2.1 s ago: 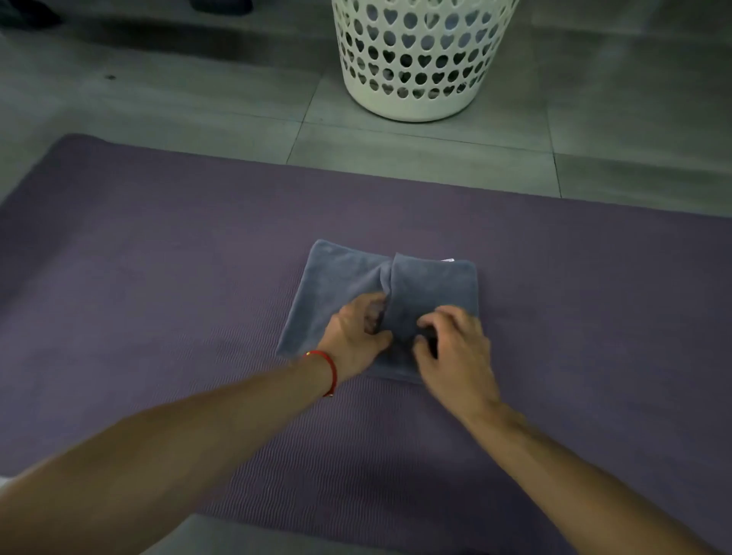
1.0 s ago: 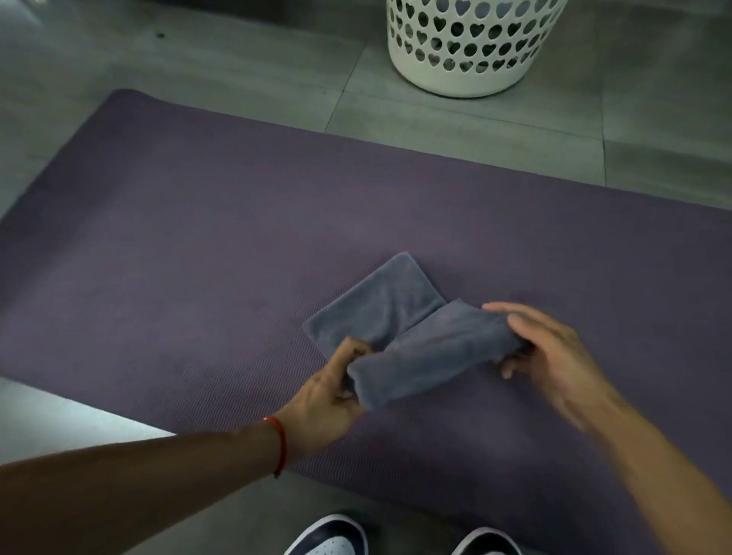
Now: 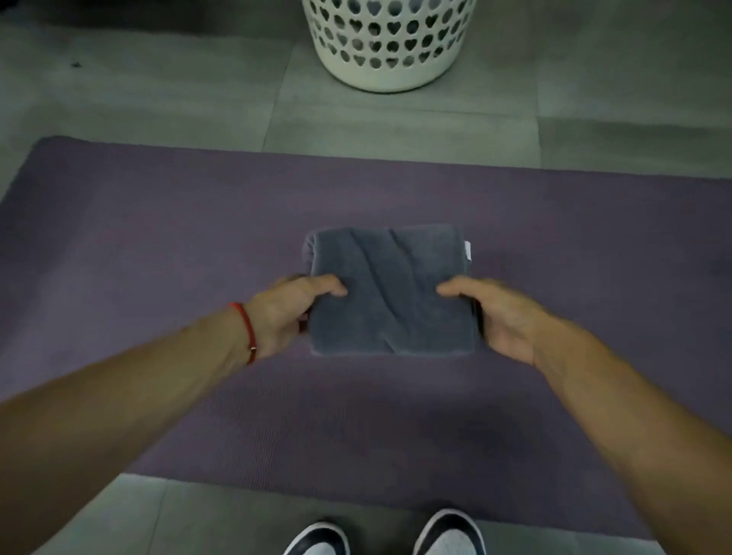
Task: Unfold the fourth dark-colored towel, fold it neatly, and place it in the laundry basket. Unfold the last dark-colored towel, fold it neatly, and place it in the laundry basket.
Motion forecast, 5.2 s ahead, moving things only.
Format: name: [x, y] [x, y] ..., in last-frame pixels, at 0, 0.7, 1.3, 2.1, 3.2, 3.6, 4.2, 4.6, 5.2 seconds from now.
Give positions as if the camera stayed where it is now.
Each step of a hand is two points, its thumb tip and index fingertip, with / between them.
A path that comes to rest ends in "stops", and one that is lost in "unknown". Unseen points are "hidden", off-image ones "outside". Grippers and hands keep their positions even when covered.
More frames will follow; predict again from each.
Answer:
dark gray towel: [391, 289] hidden hidden outside outside outside stops

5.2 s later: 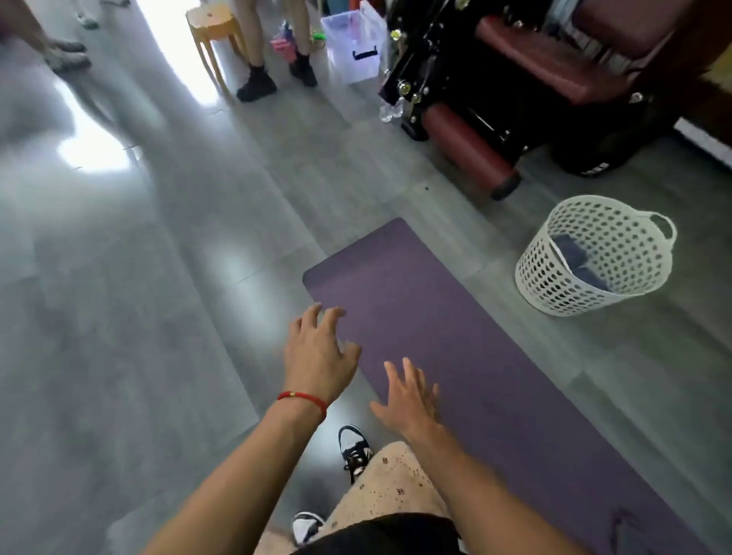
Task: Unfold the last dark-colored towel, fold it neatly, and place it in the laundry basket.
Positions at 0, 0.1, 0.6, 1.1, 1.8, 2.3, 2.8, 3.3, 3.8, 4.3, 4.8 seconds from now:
dark gray towel with white logo: hidden outside outside outside outside [572, 534] [520, 492] [498, 460] [490, 458] [473, 437] [452, 387]
left hand: [350, 342]/[341, 312] [380, 348]/[375, 317] outside/[542, 522] outside/[613, 542] [525, 468]/[546, 468] [543, 495]/[535, 497] [465, 430]/[468, 432] [455, 365]/[454, 364] [436, 396]/[448, 392] [400, 374]/[407, 378] [380, 323]/[382, 326]
right hand: [376, 399]/[390, 358] [391, 409]/[412, 370] outside outside [584, 547]/[598, 550] [539, 506]/[540, 501] [536, 495]/[548, 490] [526, 479]/[527, 474] [491, 420]/[497, 419] [480, 394]/[475, 392] [469, 321]/[461, 312]

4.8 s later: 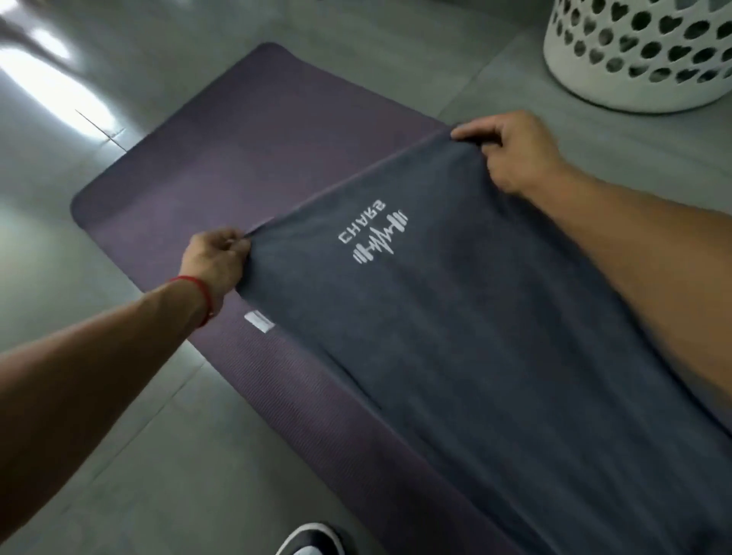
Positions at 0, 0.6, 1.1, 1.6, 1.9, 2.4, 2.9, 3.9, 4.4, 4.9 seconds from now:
dark gray towel with white logo: [515, 360] [498, 371] [515, 357] [568, 463] [654, 551] [673, 513] [688, 450] [664, 476] [674, 455] [633, 431]
left hand: [246, 244]/[254, 250] [403, 381]/[433, 340] outside/[691, 519] outside outside outside outside outside [455, 391]/[465, 349] [323, 284]/[291, 272]
right hand: [488, 151]/[456, 139] [535, 304]/[522, 271] outside outside outside outside outside outside outside [465, 451]/[476, 406]

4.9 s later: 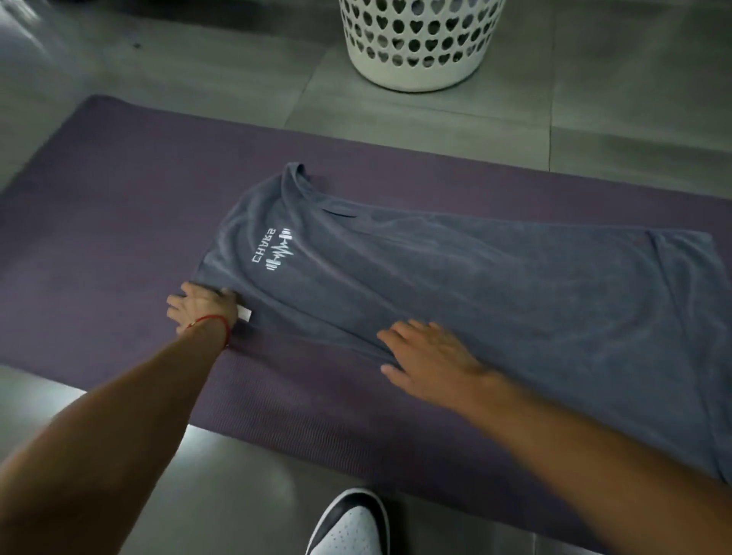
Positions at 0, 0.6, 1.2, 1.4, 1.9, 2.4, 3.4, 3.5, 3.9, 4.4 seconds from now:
dark gray towel with white logo: [475, 300] [443, 319] [386, 333] [364, 326] [374, 317] [423, 315] [434, 315] [434, 315] [413, 300] [440, 305]
left hand: [227, 294]/[193, 296] [174, 336]/[156, 333] [233, 267]/[211, 248] [236, 268]/[220, 245] [231, 268]/[218, 256] [218, 277]/[210, 263] [198, 347]/[189, 314] [280, 336]/[282, 298] [501, 381]/[526, 347] [522, 420]/[545, 380]
right hand: [380, 369]/[380, 335] [350, 411]/[354, 411] [292, 217]/[299, 189] [260, 174]/[289, 173] [268, 195]/[267, 172] [324, 364]/[327, 324] [393, 409]/[390, 399] [455, 387]/[452, 371] outside outside

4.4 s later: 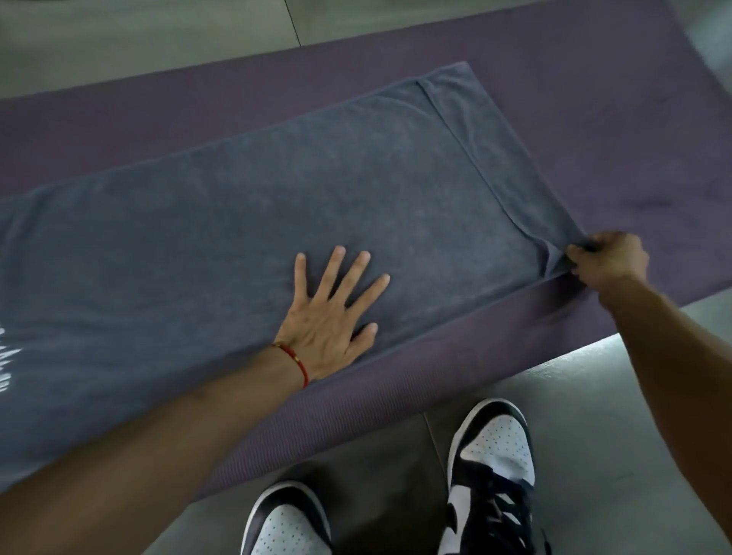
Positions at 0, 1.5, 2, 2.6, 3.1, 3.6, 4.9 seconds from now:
dark gray towel with white logo: [263, 252] [119, 351] [138, 337] [111, 325] [109, 334] [100, 322] [25, 370]
left hand: [375, 323]/[379, 274] outside outside outside outside outside outside
right hand: [568, 249]/[576, 256] outside/[4, 303] outside/[28, 216] outside outside [159, 359]/[141, 325] [267, 377]/[247, 385]

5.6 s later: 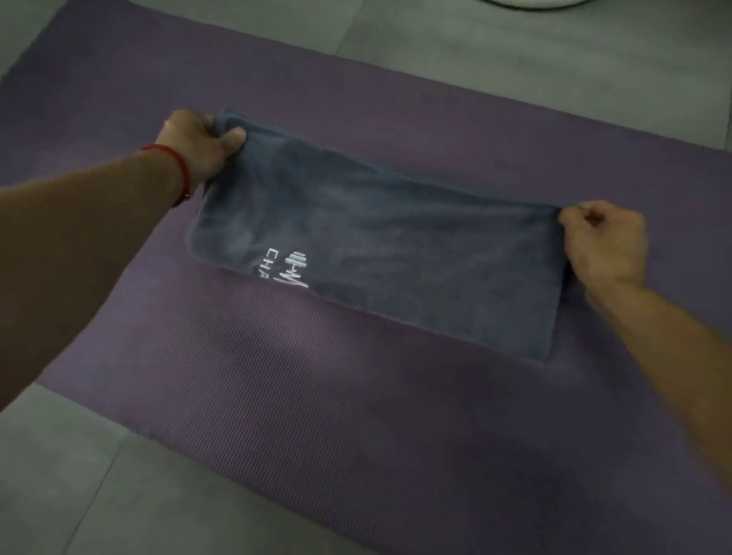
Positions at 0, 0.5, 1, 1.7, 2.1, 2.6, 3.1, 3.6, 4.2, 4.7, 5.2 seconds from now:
dark gray towel with white logo: [383, 243] [388, 246] [386, 240] [359, 226] [314, 226] [322, 225] [369, 343] [358, 361] [333, 294] [327, 268] [343, 277]
left hand: [243, 137]/[232, 151] [257, 136]/[232, 142] [354, 259]/[342, 210] [465, 266]/[455, 273] [326, 267]/[330, 271] [367, 274]/[333, 284] [340, 421]/[303, 398] [298, 480]/[322, 398] [277, 345]/[284, 346] [275, 286]/[249, 298] [282, 284]/[300, 281]
right hand: [571, 211]/[561, 221] [546, 195]/[565, 209] [542, 191]/[555, 218] [540, 183]/[546, 185] [400, 188]/[405, 170] [416, 201]/[427, 188] [480, 382]/[524, 380] [492, 455]/[424, 391] [413, 230]/[416, 241] [377, 229]/[405, 221] [396, 257]/[392, 254]

